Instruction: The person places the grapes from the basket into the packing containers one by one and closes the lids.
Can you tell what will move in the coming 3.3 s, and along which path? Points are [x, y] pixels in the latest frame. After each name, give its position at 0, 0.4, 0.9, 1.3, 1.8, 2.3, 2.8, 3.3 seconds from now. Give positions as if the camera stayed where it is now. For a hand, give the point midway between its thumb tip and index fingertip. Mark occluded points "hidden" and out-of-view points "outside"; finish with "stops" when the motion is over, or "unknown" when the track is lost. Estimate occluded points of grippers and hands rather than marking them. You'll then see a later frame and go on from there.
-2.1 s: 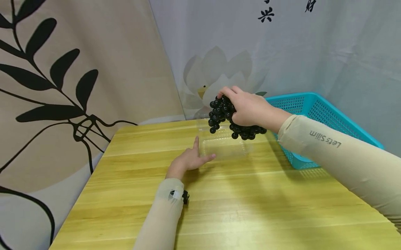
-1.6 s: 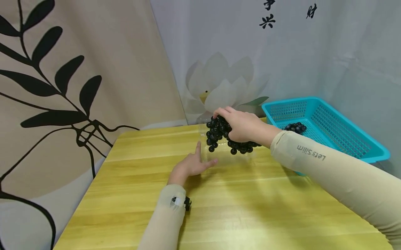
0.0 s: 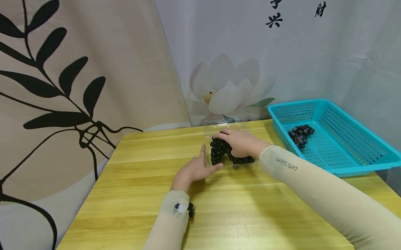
right hand: [219, 142] [219, 144] [219, 150] [221, 146] [219, 142] [225, 142] [228, 142] [234, 137]

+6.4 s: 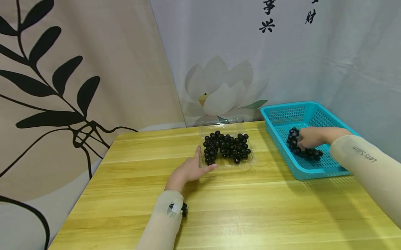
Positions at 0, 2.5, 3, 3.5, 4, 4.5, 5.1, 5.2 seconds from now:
small bunch of dark purple grapes: [303, 146] hidden hidden hidden [303, 150] [302, 141] [292, 124] [290, 122]

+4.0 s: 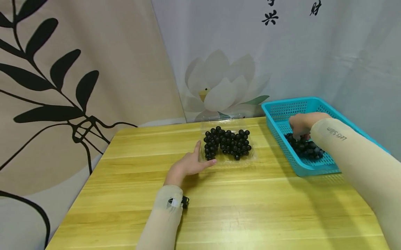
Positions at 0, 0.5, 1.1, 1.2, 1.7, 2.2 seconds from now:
small bunch of dark purple grapes: [305, 147] [305, 138] [295, 120] [293, 118] [274, 119] [253, 124]
right hand: [292, 137] [296, 130] [290, 111] [288, 109] [267, 110] [248, 117]

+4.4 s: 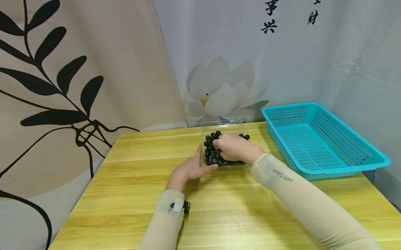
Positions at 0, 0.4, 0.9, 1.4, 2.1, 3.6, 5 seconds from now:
right hand: [215, 151] [207, 149] [218, 151] [222, 159] [216, 157] [213, 161] [228, 162]

